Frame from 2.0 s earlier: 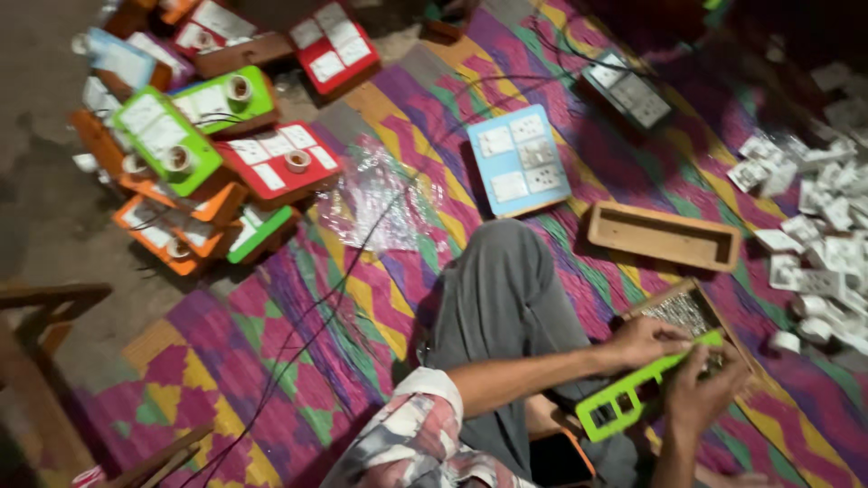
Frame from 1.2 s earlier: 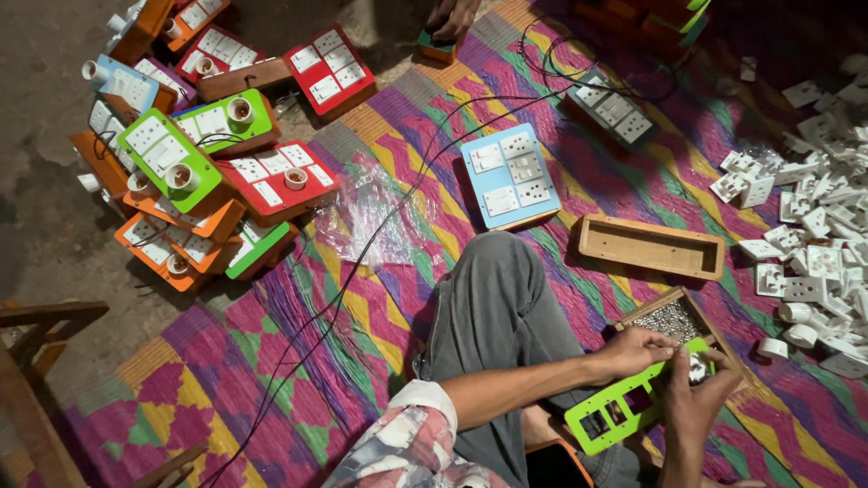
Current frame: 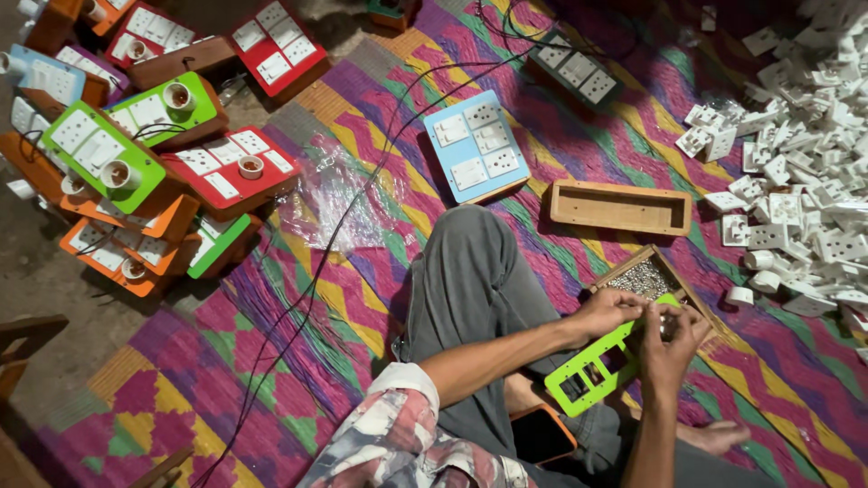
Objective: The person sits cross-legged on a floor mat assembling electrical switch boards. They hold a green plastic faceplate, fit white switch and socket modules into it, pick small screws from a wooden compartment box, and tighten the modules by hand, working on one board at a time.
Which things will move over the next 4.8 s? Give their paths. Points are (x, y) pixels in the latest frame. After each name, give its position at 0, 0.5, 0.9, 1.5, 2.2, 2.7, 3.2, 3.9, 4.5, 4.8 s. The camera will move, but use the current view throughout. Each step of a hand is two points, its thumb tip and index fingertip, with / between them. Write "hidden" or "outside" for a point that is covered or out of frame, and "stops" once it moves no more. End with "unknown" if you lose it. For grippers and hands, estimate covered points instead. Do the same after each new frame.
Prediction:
green plastic faceplate with a white module: (610, 358) (609, 356) (606, 358) (604, 358) (600, 359) (599, 358) (601, 356) (599, 357) (610, 344) (609, 290)
left hand: (651, 308)/(658, 302) (650, 308)/(657, 302) (651, 307)/(658, 305) (650, 309)/(659, 309) (645, 307)/(655, 309) (644, 307)/(652, 310) (645, 306)/(652, 310) (645, 304)/(652, 308) (631, 286)/(640, 290) (612, 234)/(632, 229)
right hand: (652, 306)/(657, 311) (656, 307)/(661, 311) (663, 309)/(667, 313) (672, 309)/(660, 313) (663, 309)/(660, 310) (660, 310)/(657, 312) (665, 310)/(669, 310) (661, 310)/(665, 312) (689, 317)/(711, 305) (715, 327)/(726, 316)

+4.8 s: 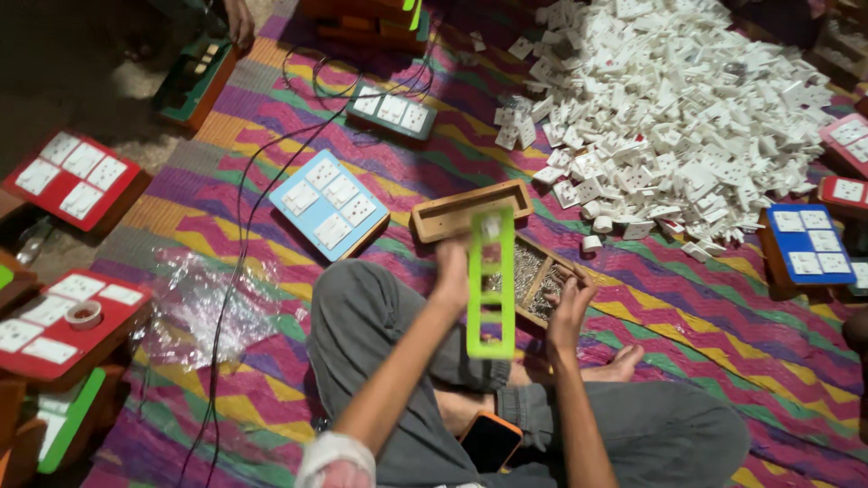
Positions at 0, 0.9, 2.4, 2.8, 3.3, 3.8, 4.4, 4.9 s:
green plastic faceplate with a white module: (491, 282) (489, 265) (511, 325) (508, 326) (507, 329) (507, 329) (512, 329) (513, 335)
left hand: (473, 234)/(486, 224) (485, 210)/(493, 208) (508, 268)/(518, 272) (510, 270)/(519, 271) (507, 265)/(517, 267) (509, 265)/(520, 270) (519, 266)/(528, 271) (521, 277)/(528, 278)
right hand: (576, 277)/(581, 264) (560, 275)/(545, 270) (547, 277)/(554, 270) (545, 286)/(545, 266) (510, 216)/(504, 190) outside (532, 290)/(545, 263) (527, 273)/(546, 267)

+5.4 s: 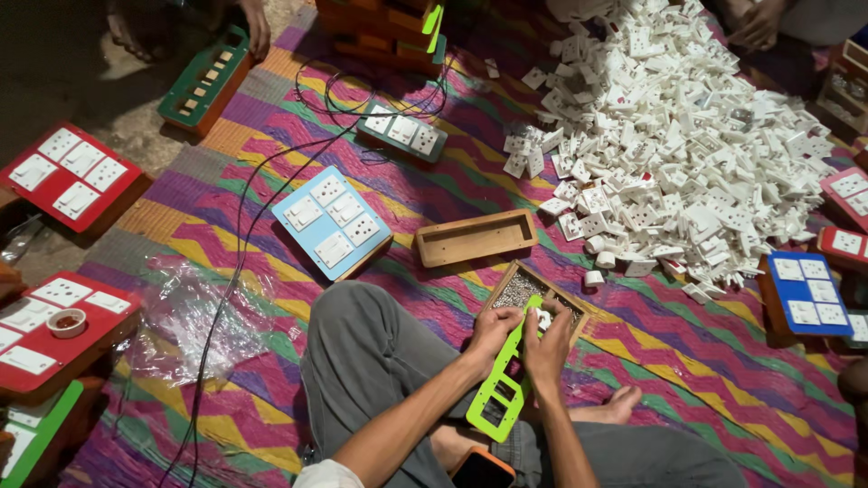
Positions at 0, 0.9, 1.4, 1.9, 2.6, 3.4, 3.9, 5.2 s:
green plastic faceplate with a white module: (507, 371) (506, 371) (507, 371) (507, 373) (505, 370) (502, 373) (508, 327) (499, 345)
left hand: (522, 312)/(528, 313) (527, 308)/(532, 311) (524, 309)/(530, 312) (525, 308)/(528, 311) (524, 306)/(528, 309) (521, 305)/(528, 304) (526, 288)/(526, 287) (518, 298)/(522, 299)
right hand: (532, 310)/(547, 304) (530, 314)/(538, 312) (528, 314)/(535, 312) (528, 314)/(533, 311) (532, 310)/(540, 307) (533, 303)/(545, 293) (518, 297)/(529, 287) (520, 306)/(533, 295)

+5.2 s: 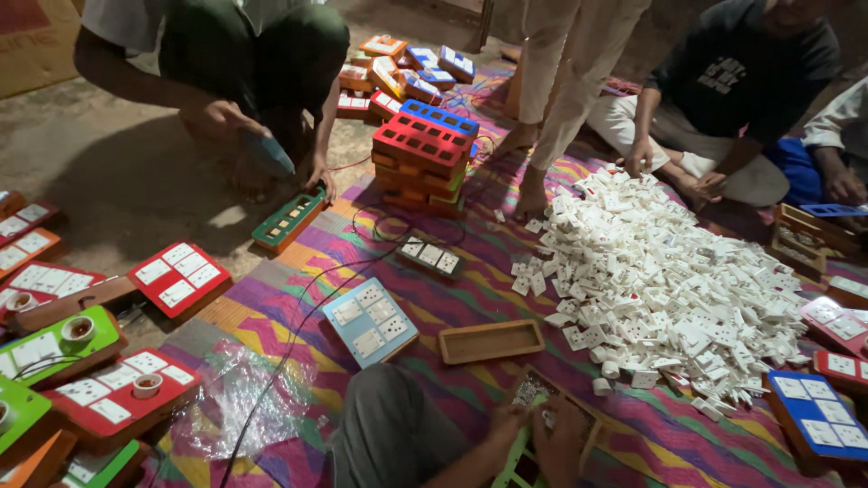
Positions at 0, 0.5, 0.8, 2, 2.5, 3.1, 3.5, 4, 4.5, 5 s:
green plastic faceplate with a white module: (518, 453) (520, 454) (520, 457) (524, 481) (527, 486) (524, 479) stops
right hand: (536, 409)/(547, 398) (535, 408)/(540, 403) (535, 408)/(545, 402) (537, 418)/(547, 405) (538, 418)/(549, 413) (537, 416)/(544, 406) (535, 414)/(545, 415) (536, 418)/(541, 414) stops

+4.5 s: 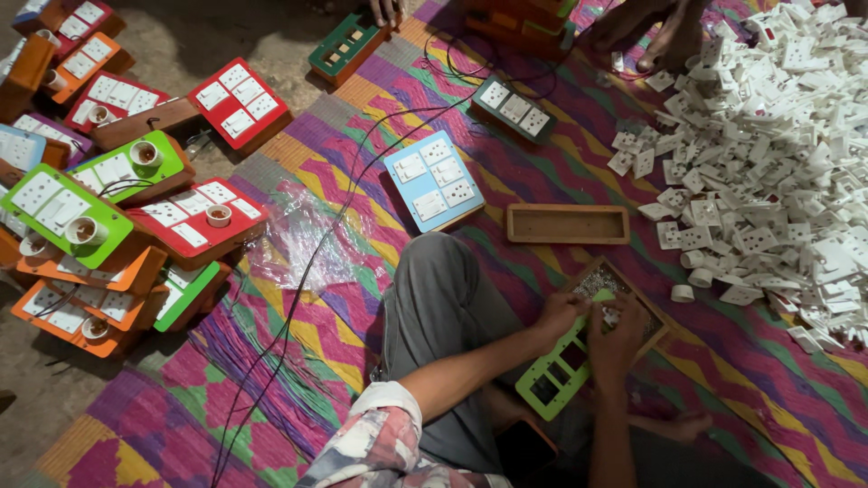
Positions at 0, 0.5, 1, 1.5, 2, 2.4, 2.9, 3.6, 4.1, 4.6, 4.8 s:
left hand: (592, 298)/(595, 304) (594, 298)/(596, 307) (595, 299)/(598, 305) (595, 301)/(598, 306) (592, 309)/(598, 315) (589, 315)/(597, 323) (590, 323)/(596, 329) (589, 317)/(596, 320) (594, 314)/(600, 317) stops
right hand: (596, 304)/(610, 301) (599, 305)/(604, 300) (598, 306)/(610, 303) (599, 307)/(602, 301) (602, 311)/(612, 307) (613, 309)/(614, 307) (644, 290)/(648, 280) (611, 306)/(642, 300) stops

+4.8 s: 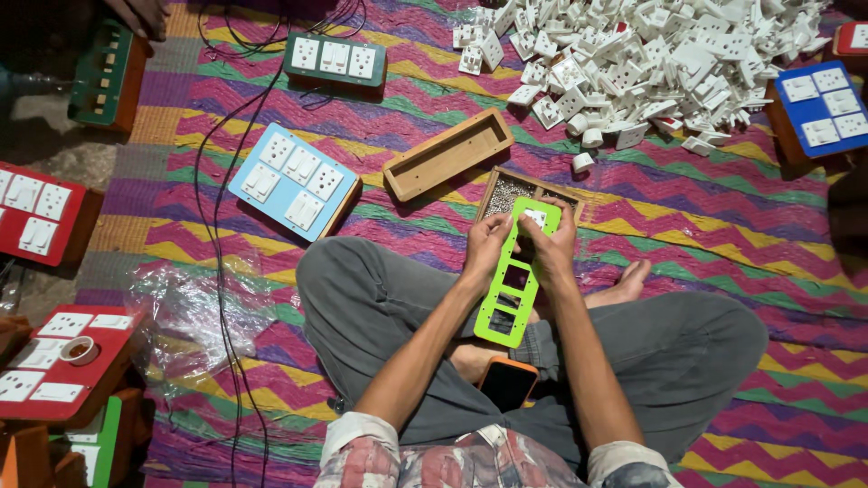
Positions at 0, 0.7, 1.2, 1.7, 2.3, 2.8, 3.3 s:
left hand: (511, 217)/(520, 219) (511, 213)/(519, 217) (512, 209)/(521, 213) (511, 209)/(518, 211) (510, 206)/(517, 210) (514, 202)/(518, 205) (503, 201)/(485, 196)

